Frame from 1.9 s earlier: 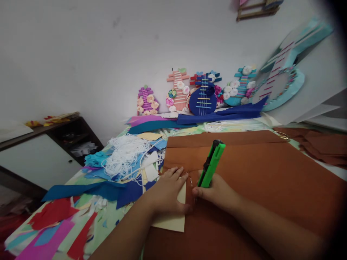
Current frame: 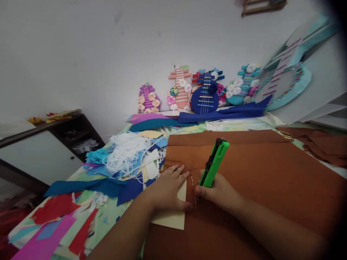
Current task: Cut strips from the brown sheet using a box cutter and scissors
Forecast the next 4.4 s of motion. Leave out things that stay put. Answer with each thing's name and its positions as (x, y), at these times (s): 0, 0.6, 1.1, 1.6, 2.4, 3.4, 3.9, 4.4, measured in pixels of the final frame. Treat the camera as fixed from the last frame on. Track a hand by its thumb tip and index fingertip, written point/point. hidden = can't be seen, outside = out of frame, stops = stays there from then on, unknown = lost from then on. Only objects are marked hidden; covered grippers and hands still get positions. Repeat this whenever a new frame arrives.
green box cutter: (213, 167) (210, 175) (210, 171) (208, 171) (210, 169) (205, 171) (208, 171) (210, 161)
right hand: (191, 192)/(203, 188) (189, 201)/(195, 195) (191, 197)/(201, 191) (191, 200)/(193, 193) (191, 196)/(202, 191) (189, 202)/(191, 193) (190, 200)/(198, 194) (198, 181)/(202, 185)

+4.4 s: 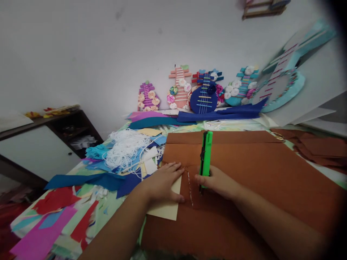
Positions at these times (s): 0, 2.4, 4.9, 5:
green box cutter: (206, 159) (276, 169) stops

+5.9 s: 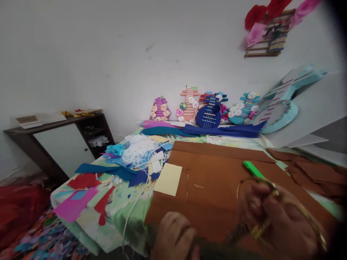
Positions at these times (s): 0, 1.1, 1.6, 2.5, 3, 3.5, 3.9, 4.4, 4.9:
gold-handled scissors: (259, 220) (192, 179) (192, 178) (188, 190) (189, 191) (188, 192) (187, 193) (189, 188) (189, 189)
left hand: (190, 239)/(195, 235) (184, 238)/(182, 214) (183, 232)/(183, 213) (174, 217)/(182, 212) (177, 212)/(183, 210) (177, 212)/(183, 207) stops
right hand: (260, 197)/(247, 190) (192, 151)/(191, 160) (194, 150)/(190, 161) (182, 164)/(185, 170) (183, 169)/(187, 172) unknown

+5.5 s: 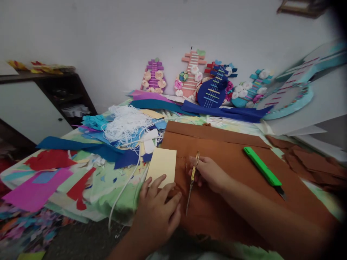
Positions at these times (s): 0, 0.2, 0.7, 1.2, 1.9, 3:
gold-handled scissors: (192, 180) (193, 180) (194, 182) (198, 183) (198, 180) (190, 197)
right hand: (189, 158)/(191, 168) (190, 159)/(192, 168) (186, 154)/(191, 170) (194, 155)/(193, 163) (201, 143)/(195, 158) (183, 161)/(185, 176)

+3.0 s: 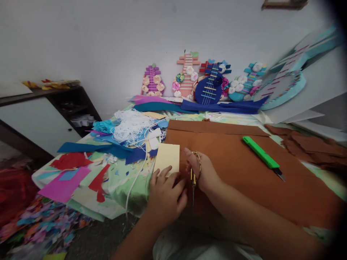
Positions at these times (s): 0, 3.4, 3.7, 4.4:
gold-handled scissors: (194, 179) hidden hidden (226, 145)
pale yellow rectangular card: (167, 160) (167, 160) (169, 160) (160, 157)

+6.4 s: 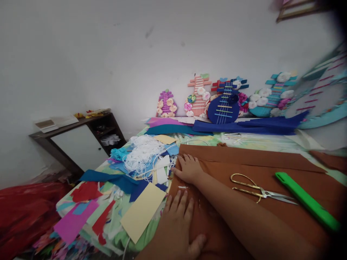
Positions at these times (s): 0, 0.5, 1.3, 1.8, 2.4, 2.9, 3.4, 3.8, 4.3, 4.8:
gold-handled scissors: (261, 193) (245, 189) (213, 209) (231, 201) (224, 197) (221, 194) (218, 188) (219, 188) (218, 185) (216, 184)
left hand: (205, 240)/(194, 199) (195, 237)/(208, 232) (220, 187)/(214, 189) (213, 232)/(213, 210) (199, 245)/(192, 212) (196, 242)/(193, 212) (189, 227)/(193, 213) (187, 224)/(193, 214) (187, 223)/(193, 213) (186, 221)/(192, 213)
right hand: (172, 166)/(178, 155) (250, 193)/(246, 189) (230, 229)/(212, 220) (226, 208)/(231, 205) (217, 202)/(228, 211) (213, 195)/(231, 211) (212, 193)/(224, 204) (217, 197)/(225, 201) (213, 190)/(229, 196) (209, 186)/(231, 200)

